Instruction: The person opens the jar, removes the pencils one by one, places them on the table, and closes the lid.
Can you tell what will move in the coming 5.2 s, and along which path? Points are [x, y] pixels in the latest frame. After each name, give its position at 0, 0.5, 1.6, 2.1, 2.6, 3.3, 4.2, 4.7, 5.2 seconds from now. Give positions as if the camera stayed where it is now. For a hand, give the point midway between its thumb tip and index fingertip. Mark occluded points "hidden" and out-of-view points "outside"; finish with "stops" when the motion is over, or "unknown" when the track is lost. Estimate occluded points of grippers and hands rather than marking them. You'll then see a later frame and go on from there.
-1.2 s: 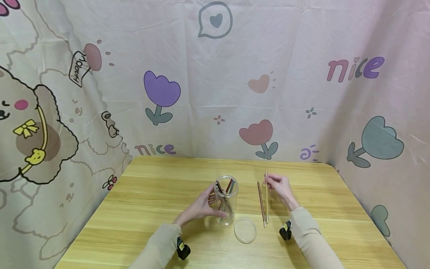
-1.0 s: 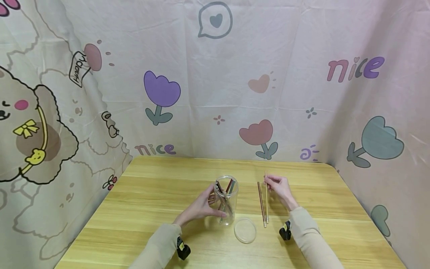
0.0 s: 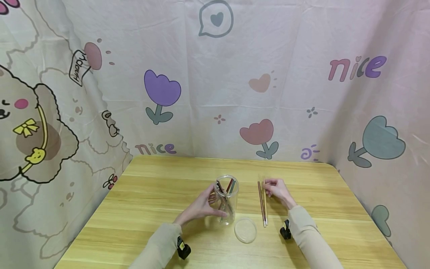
right hand: [260, 187] [259, 189] [259, 190] [259, 190] [259, 189] [257, 180] [243, 171] [232, 176] [228, 179]

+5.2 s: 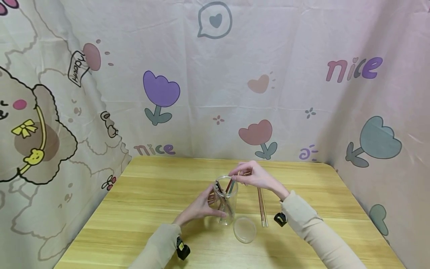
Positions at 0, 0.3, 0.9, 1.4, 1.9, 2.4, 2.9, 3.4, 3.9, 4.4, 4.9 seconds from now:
red pencil: [226, 194] [226, 194] [226, 194] [226, 194] [226, 195] [223, 195] [225, 195] [225, 192] [228, 185] [233, 180] [239, 172]
right hand: [227, 180] [227, 180] [227, 182] [227, 182] [226, 183] [222, 183] [221, 180] [223, 174] [232, 163] [238, 158] [242, 153]

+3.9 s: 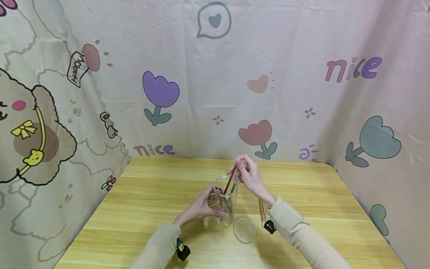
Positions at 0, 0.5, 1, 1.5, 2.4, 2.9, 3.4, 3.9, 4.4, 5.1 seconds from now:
red pencil: [228, 185] [233, 180] [238, 173] [244, 168] [264, 161] [271, 165] [268, 173] [268, 181] [268, 186] [268, 193]
right hand: [232, 164] [237, 158] [241, 153] [248, 154] [275, 150] [276, 154] [268, 161] [264, 167] [264, 173] [263, 179]

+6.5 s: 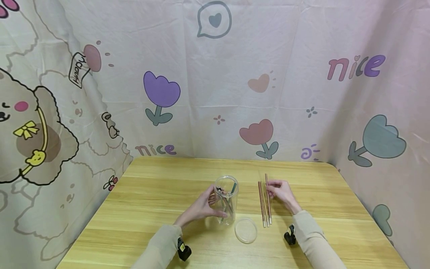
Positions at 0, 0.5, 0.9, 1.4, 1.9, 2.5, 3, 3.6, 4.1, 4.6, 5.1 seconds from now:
right hand: [264, 188] [263, 190] [263, 191] [262, 193] [262, 193] [261, 194] [261, 193] [260, 187] [256, 182] [249, 180] [244, 179]

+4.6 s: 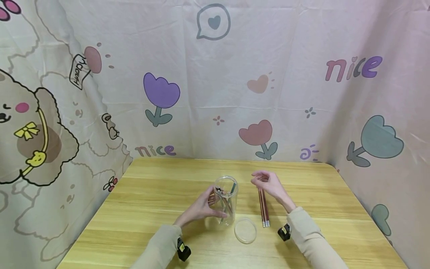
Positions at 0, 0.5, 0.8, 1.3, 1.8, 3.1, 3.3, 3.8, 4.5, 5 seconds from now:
right hand: [248, 181] [243, 179] [240, 179] [235, 182] [233, 184] [230, 185] [230, 184] [229, 184] [225, 185] [226, 178]

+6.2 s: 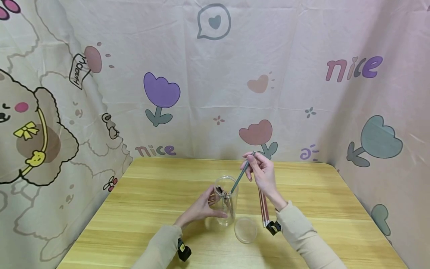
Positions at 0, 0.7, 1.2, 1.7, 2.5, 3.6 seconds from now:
green pencil: [240, 176] [244, 164] [256, 155] [266, 159] [273, 170] [274, 186]
right hand: [242, 158] [246, 154] [261, 146] [269, 145] [271, 154] [269, 171]

